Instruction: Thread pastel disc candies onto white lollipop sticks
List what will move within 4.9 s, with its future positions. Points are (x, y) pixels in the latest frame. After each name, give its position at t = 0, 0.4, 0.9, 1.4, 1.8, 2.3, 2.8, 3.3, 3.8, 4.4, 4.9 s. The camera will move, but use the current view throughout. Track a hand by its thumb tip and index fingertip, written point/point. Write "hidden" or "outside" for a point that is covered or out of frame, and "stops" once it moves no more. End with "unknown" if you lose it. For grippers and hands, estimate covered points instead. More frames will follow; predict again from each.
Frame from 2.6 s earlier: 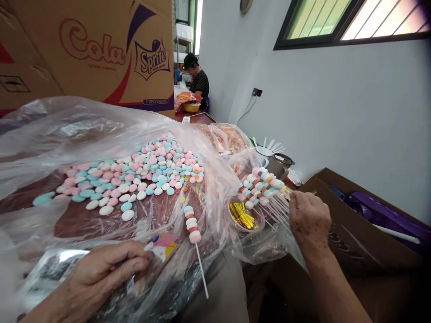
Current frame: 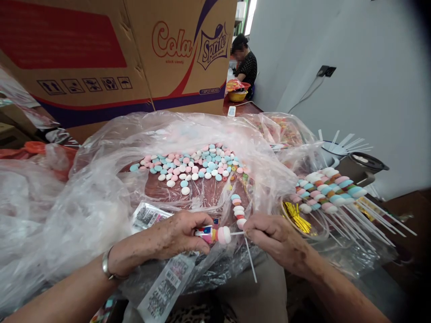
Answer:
clear printed candy wrapper: (178, 269) (176, 274) (175, 278) (171, 280) (169, 279) (170, 281) (171, 278) (173, 275) (167, 287) (177, 279) (177, 291)
pastel candy skewer with yellow band: (214, 235) (209, 235) (203, 242) (199, 243) (204, 243) (200, 246) (204, 245) (194, 249) (218, 221) (195, 260) (193, 273)
left hand: (213, 254)/(212, 238) (221, 259)/(216, 239) (219, 273)/(210, 253) (208, 284)/(209, 253) (222, 281)/(218, 248) (208, 285)/(207, 250) (220, 280)/(216, 248) (218, 221)/(207, 238) (220, 209)/(213, 225) (222, 233)/(223, 242) (232, 243)/(217, 260)
right hand: (249, 228)/(252, 244) (238, 224)/(239, 239) (229, 230)/(227, 241) (236, 223)/(231, 226) (228, 231)/(229, 245) (233, 229)/(231, 239) (218, 239)/(221, 251) (230, 217)/(228, 223) (211, 227)/(216, 224) (223, 230)/(216, 233) (241, 239)/(230, 225)

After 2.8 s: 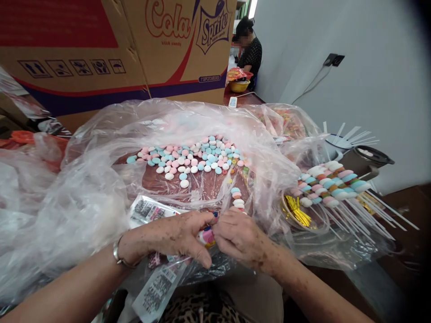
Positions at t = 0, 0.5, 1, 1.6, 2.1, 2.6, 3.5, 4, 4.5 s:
clear printed candy wrapper: (170, 271) (171, 268) (165, 280) (175, 272) (175, 285) (184, 277) (198, 266) (207, 254) (206, 245)
pastel candy skewer with yellow band: (203, 238) (193, 242) (217, 214) (194, 253) (192, 266) (199, 256) (212, 239) (217, 239) (217, 233)
left hand: (219, 273)/(216, 241) (218, 215)/(206, 231) (220, 203)/(213, 219) (222, 227)/(223, 236) (232, 237)/(216, 254) (240, 286)/(228, 296) (230, 223)/(216, 235) (233, 224)/(222, 235) (233, 217)/(221, 229)
right hand: (218, 232)/(221, 244) (230, 210)/(228, 216) (210, 221)/(216, 217) (223, 223)/(216, 226) (242, 233)/(230, 218) (241, 278)/(240, 288) (304, 204)/(296, 206) (300, 205)/(293, 206) (309, 201)/(301, 203)

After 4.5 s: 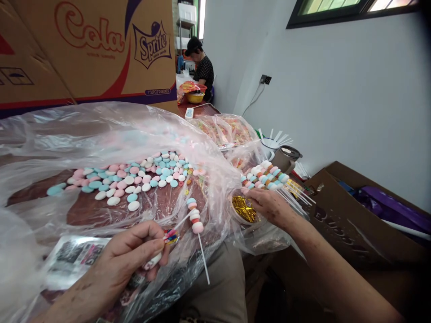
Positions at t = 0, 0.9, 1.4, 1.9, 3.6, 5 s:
clear printed candy wrapper: (137, 280) (134, 284) (108, 310) hidden hidden hidden
pastel candy skewer with yellow band: (152, 261) (147, 260) (132, 286) hidden hidden hidden
clear printed candy wrapper: (81, 258) (81, 258) (81, 258) (81, 258) (97, 264) (128, 269)
gold twist tie: hidden (152, 234) (158, 228) (163, 224) hidden hidden
left hand: (170, 237)/(161, 254) (160, 232)/(155, 241) (158, 265)/(160, 266) (163, 236)/(164, 239) outside (145, 270)/(141, 279)
right hand: (251, 199)/(247, 202) (166, 237)/(163, 251) (157, 261)/(159, 258) (171, 221)/(170, 231) (145, 256)/(137, 253) (162, 240)/(172, 258)

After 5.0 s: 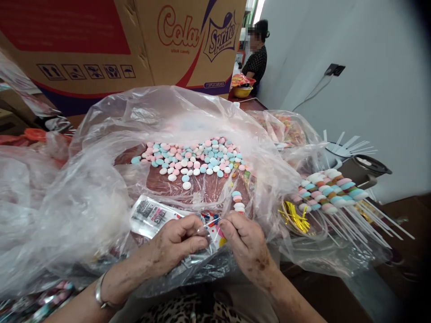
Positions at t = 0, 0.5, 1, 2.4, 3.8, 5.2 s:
pastel candy skewer with red band: (239, 205) (239, 209) (247, 211) (227, 239) (219, 244) (206, 245)
clear printed candy wrapper: (192, 235) (196, 233) (197, 232) (183, 239) (202, 244) (194, 243)
left hand: (205, 240)/(200, 246) (198, 229)/(199, 245) (193, 226)/(199, 233) (194, 230)/(181, 243) (208, 258)/(202, 256) (208, 264)/(216, 236)
right hand: (222, 220)/(229, 239) (241, 225)/(236, 228) (264, 235)/(256, 228) (276, 246)/(258, 246) (256, 246)/(251, 254) (239, 252)/(239, 268)

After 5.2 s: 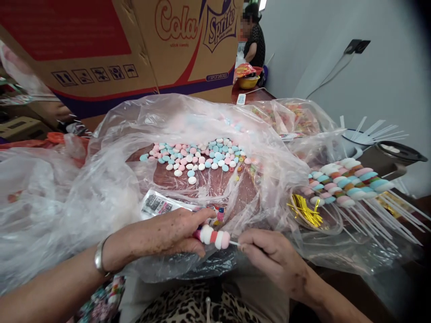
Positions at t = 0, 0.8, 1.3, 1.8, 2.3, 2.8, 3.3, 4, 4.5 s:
pastel candy skewer with red band: (210, 236) (203, 235) (205, 231) (209, 211) (201, 211) (200, 209) (201, 205) (199, 198) (195, 201)
clear printed candy wrapper: (197, 233) (189, 232) (197, 232) (173, 183) (169, 179) (176, 182) (177, 181) (190, 187) (188, 193)
left hand: (211, 254)/(220, 228) (190, 250)/(200, 242) (195, 238)/(215, 224) (181, 260)/(174, 256) (190, 170)/(187, 173) (188, 175)/(188, 176) (191, 174)/(189, 176) (211, 188)/(207, 192) (195, 168)/(193, 178)
right hand: (242, 243)/(243, 258) (238, 244)/(233, 252) (226, 242)/(228, 260) (238, 232)/(236, 247) (226, 230)/(224, 246) (227, 236)/(219, 235) (223, 227)/(220, 243) (218, 216)/(215, 231) (225, 233)/(219, 244)

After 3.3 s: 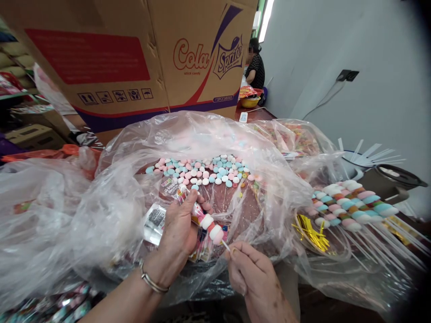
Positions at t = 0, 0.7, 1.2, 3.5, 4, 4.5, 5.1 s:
pastel candy skewer with red band: (207, 223) (205, 216) (202, 219) hidden hidden hidden (227, 267)
clear printed candy wrapper: (185, 197) (197, 204) (195, 211) (226, 239) (235, 238) (230, 252) (223, 271)
left hand: (198, 190)/(196, 193) (219, 207)/(213, 210) (203, 186)/(201, 195) (233, 260)/(223, 267) (236, 241)/(223, 259) unknown
right hand: (229, 248)/(225, 266) (224, 236)/(221, 252) (232, 255)/(225, 267) (230, 257)/(232, 259) (318, 222)/(313, 228) (327, 223)/(320, 223) (247, 241)/(245, 254)

